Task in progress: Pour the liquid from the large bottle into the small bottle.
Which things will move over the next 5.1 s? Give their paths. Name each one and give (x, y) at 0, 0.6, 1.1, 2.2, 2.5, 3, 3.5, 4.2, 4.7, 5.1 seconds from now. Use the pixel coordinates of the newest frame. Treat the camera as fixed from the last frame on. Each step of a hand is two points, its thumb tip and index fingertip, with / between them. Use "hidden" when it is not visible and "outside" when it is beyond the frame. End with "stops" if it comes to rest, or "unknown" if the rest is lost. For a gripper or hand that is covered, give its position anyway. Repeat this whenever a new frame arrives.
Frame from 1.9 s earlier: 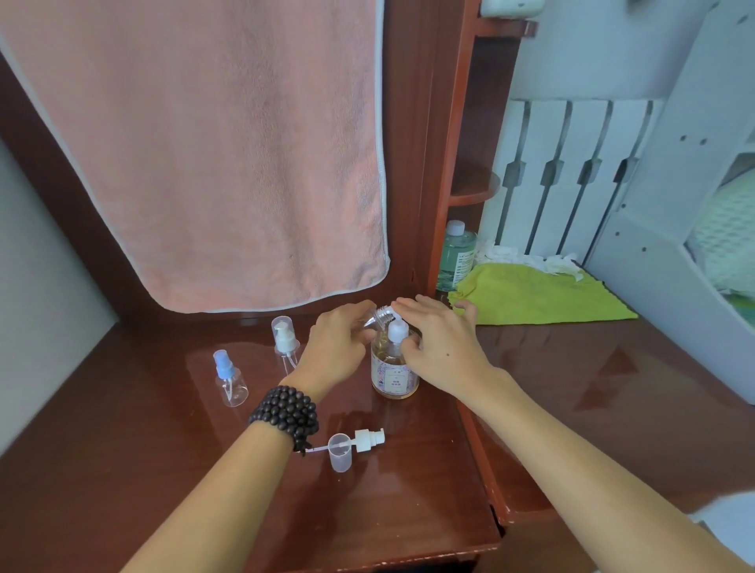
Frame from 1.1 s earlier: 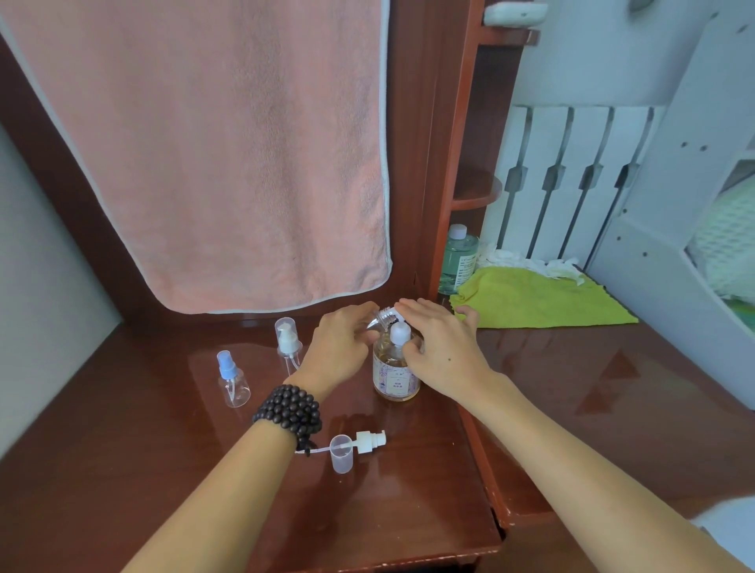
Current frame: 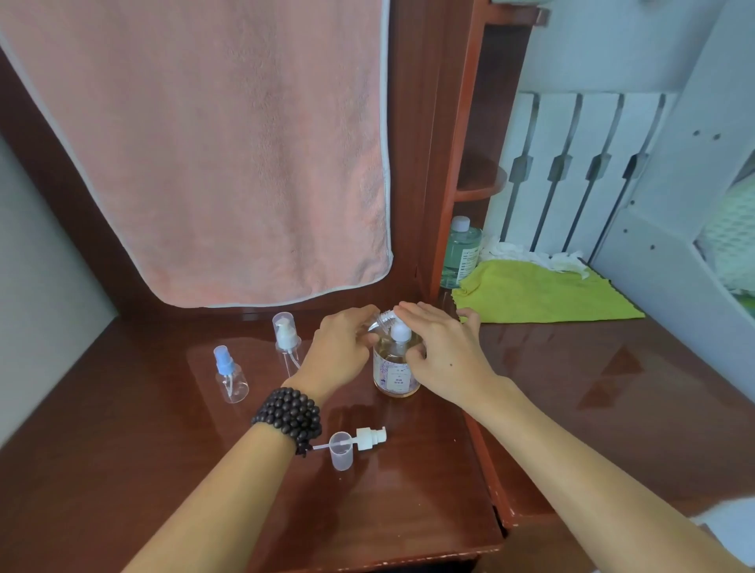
right hand: (421, 347)/(396, 310) (423, 340)/(395, 303) (424, 331)/(394, 298) (416, 335)/(393, 303) (419, 332)/(395, 299) (418, 331)/(396, 298) (418, 343)/(395, 307) (417, 347)/(394, 308) (421, 348)/(396, 310) (417, 339)/(397, 297)

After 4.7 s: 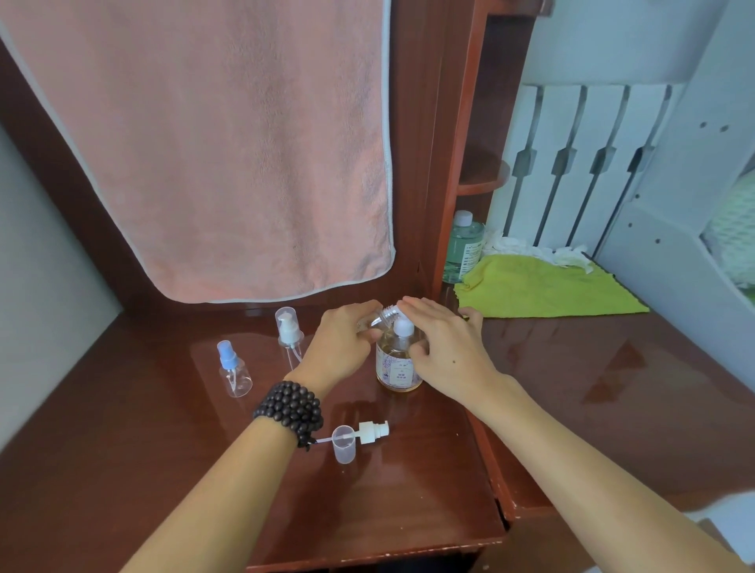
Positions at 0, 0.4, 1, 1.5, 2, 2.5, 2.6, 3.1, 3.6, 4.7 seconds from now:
right hand: (424, 343)/(398, 305) (420, 334)/(399, 293) (415, 327)/(398, 293) (418, 337)/(397, 304) (419, 331)/(398, 296) (421, 331)/(398, 292) (422, 331)/(399, 295) (420, 333)/(399, 295) (420, 341)/(398, 307) (418, 332)/(398, 297)

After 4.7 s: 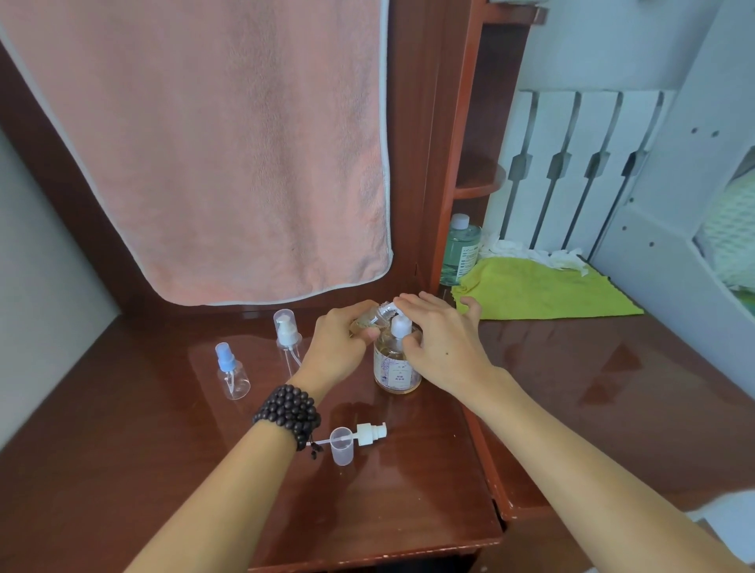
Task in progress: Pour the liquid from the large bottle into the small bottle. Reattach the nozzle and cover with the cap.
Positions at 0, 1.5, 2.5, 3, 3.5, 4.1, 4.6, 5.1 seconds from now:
small clear plastic bottle: (366, 321) (364, 326) (366, 318) (367, 325) (369, 317) (344, 332) (291, 387) (287, 398)
white pump nozzle with tube: (366, 435) (366, 435) (366, 435) (366, 435) (366, 435) (366, 435) (363, 440) (401, 329)
left hand: (375, 332)/(388, 318) (374, 336)/(386, 326) (376, 331)/(388, 314) (373, 338)/(388, 326) (375, 332)/(384, 312) (350, 322)/(343, 294) (296, 376)/(286, 344) (296, 390)/(285, 357)
right hand: (415, 334)/(395, 299) (413, 340)/(395, 308) (411, 337)/(396, 299) (412, 343)/(396, 309) (413, 332)/(396, 295) (406, 342)/(391, 295) (371, 442)/(366, 444) (392, 338)/(384, 328)

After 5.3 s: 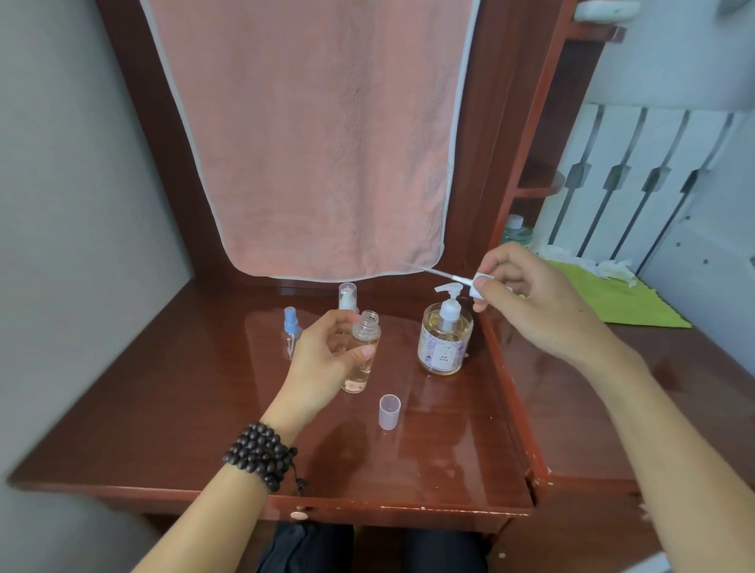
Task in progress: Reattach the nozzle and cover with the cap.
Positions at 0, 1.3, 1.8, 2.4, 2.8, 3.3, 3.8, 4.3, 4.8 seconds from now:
small clear plastic bottle: (361, 354) (397, 351) (397, 350) (387, 350) (385, 347) (383, 339) (390, 342) (364, 357) (328, 383)
white pump nozzle with tube: (478, 286) (431, 325) (429, 327) (426, 328) (421, 327) (418, 326) (424, 322) (381, 324) (340, 335)
clear plastic cap: (389, 411) (389, 411) (389, 411) (389, 411) (389, 411) (389, 411) (389, 411) (389, 411) (377, 359)
left hand: (371, 351)/(365, 323) (418, 359)/(418, 325) (419, 360)/(419, 327) (412, 362)/(416, 331) (407, 360)/(411, 330) (404, 354)/(404, 318) (402, 354)/(410, 321) (372, 352)/(377, 326) (336, 368)/(336, 338)
right hand: (474, 283)/(478, 279) (417, 328)/(440, 330) (426, 330)/(435, 330) (405, 327)/(437, 333) (406, 333)/(432, 333) (417, 334)/(416, 319) (415, 326)/(426, 326) (390, 357)/(391, 331) (372, 360)/(377, 355)

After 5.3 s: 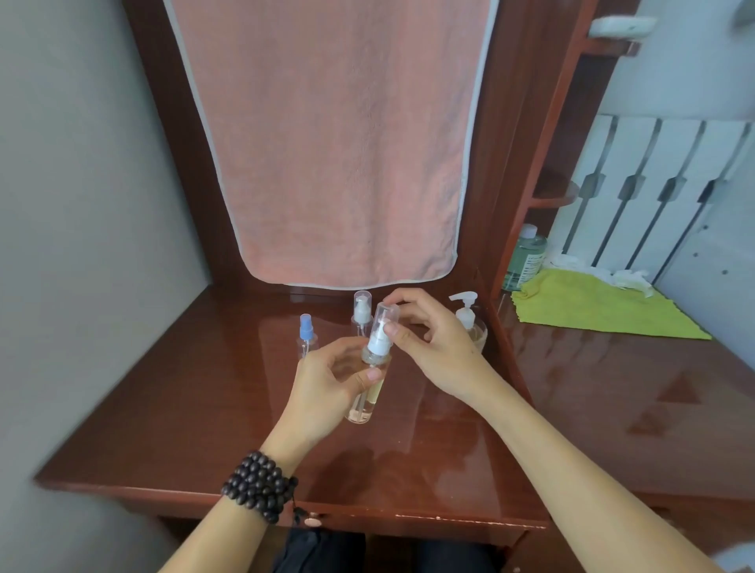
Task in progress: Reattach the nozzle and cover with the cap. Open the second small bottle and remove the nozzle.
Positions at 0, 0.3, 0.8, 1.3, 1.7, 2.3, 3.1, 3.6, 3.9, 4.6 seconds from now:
small clear plastic bottle: (368, 388) (379, 385) (393, 338) stops
white pump nozzle with tube: (381, 338) (386, 339) (398, 307) stops
clear plastic cap: (386, 321) (389, 329) (400, 301) stops
small clear bottle with white pump: (361, 327) (361, 327) (361, 327) (361, 327) (361, 327) (353, 346) (357, 355) (349, 361) (363, 369) (385, 359)
clear plastic cap: (362, 304) (362, 304) (362, 304) (362, 304) (362, 304) (369, 302) (436, 294) (406, 408) (411, 425) (416, 427)
left hand: (378, 370)/(377, 342) (381, 367)/(388, 339) (349, 334)/(344, 311) (329, 337)/(330, 319) (316, 336)/(317, 318) (359, 350)/(344, 311) (365, 358)/(369, 330) (355, 358)/(355, 332) (371, 367)/(372, 341) (396, 371)/(406, 344)
right hand: (385, 324)/(384, 305) (390, 333)/(391, 316) (397, 314)/(397, 292) (395, 318)/(393, 302) (388, 310)/(388, 275) (364, 303)/(354, 287) (437, 297)/(453, 284) (403, 414)/(405, 393) (406, 428)/(404, 393) (401, 333)/(414, 347)

